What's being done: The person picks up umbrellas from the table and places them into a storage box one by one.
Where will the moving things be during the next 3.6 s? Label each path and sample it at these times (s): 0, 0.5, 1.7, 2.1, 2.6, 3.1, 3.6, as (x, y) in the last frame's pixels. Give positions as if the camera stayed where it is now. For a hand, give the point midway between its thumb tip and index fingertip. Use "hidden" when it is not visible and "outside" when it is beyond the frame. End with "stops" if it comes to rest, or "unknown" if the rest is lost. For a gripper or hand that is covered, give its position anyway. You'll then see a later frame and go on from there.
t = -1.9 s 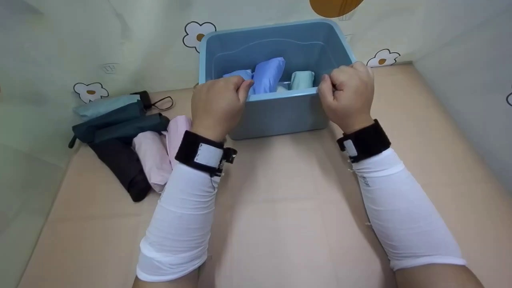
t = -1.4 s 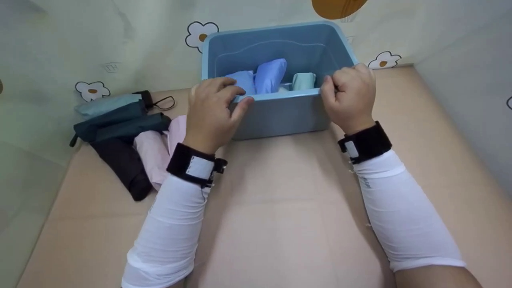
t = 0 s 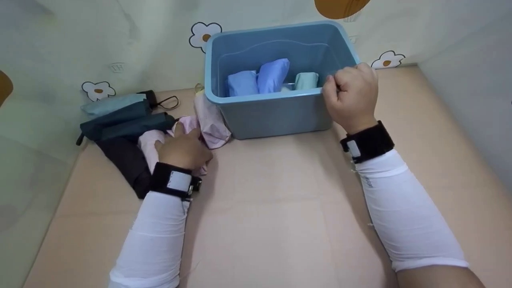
pink folded umbrella: (189, 138) (189, 138) (176, 111) (183, 93) (223, 59) (235, 61) (239, 56)
left hand: (200, 144) (198, 142) (184, 109) (182, 94) (217, 68) (228, 53) (234, 48)

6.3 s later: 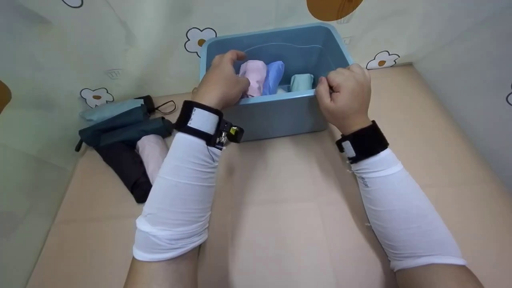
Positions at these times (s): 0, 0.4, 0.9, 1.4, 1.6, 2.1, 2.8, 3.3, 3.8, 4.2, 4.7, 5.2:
pale pink umbrella with yellow handle: hidden hidden hidden hidden (197, 109) (197, 109) (197, 109) (205, 114) (205, 115) (198, 115) (190, 84) (218, 66)

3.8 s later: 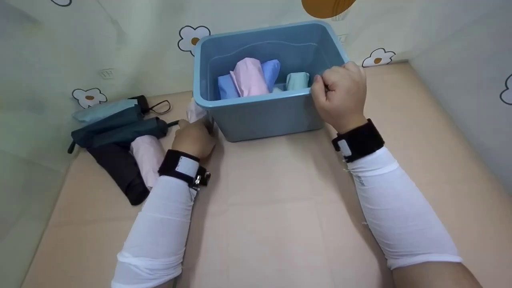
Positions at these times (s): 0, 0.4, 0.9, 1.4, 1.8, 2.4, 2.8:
pale pink umbrella with yellow handle: (197, 117) (189, 117) (178, 87) (205, 69) (232, 57) (237, 61) (244, 66)
left hand: (210, 130) (195, 132) (185, 107) (208, 92) (235, 79) (241, 76) (245, 79)

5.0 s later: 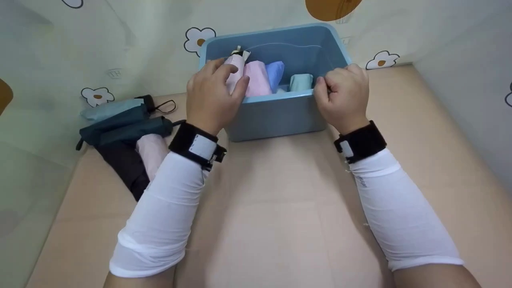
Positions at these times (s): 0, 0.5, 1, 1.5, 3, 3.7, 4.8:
pale pink folded umbrella: (153, 156) (153, 156) (163, 164) (161, 165) (173, 156) (177, 151) (183, 132)
left hand: (237, 76) (187, 112) (166, 147) (168, 157) (175, 162) (177, 159) (185, 142)

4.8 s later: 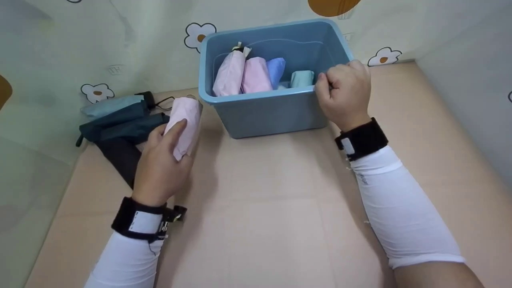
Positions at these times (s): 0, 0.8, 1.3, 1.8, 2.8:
pale pink folded umbrella: (182, 128) (200, 138) (203, 141) (201, 135) (193, 75)
left hand: (185, 139) (199, 147) (202, 148) (199, 143) (195, 87)

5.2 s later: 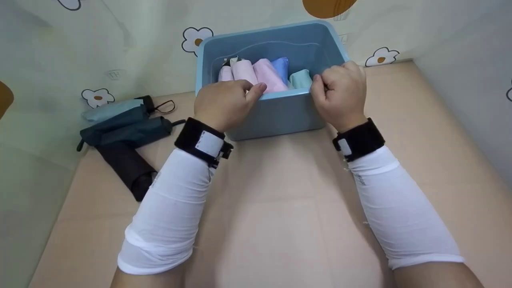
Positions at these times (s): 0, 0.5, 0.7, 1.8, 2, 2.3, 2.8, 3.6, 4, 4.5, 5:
black folded umbrella: (128, 169) (128, 169) (128, 169) (128, 169) (128, 169) (128, 169) (128, 169) (117, 162) (109, 138) (195, 68) (233, 67)
left hand: (255, 90) (253, 91) (252, 91) (229, 102) (221, 107) (220, 111) (212, 113) (134, 161) (125, 134) (197, 68) (230, 52)

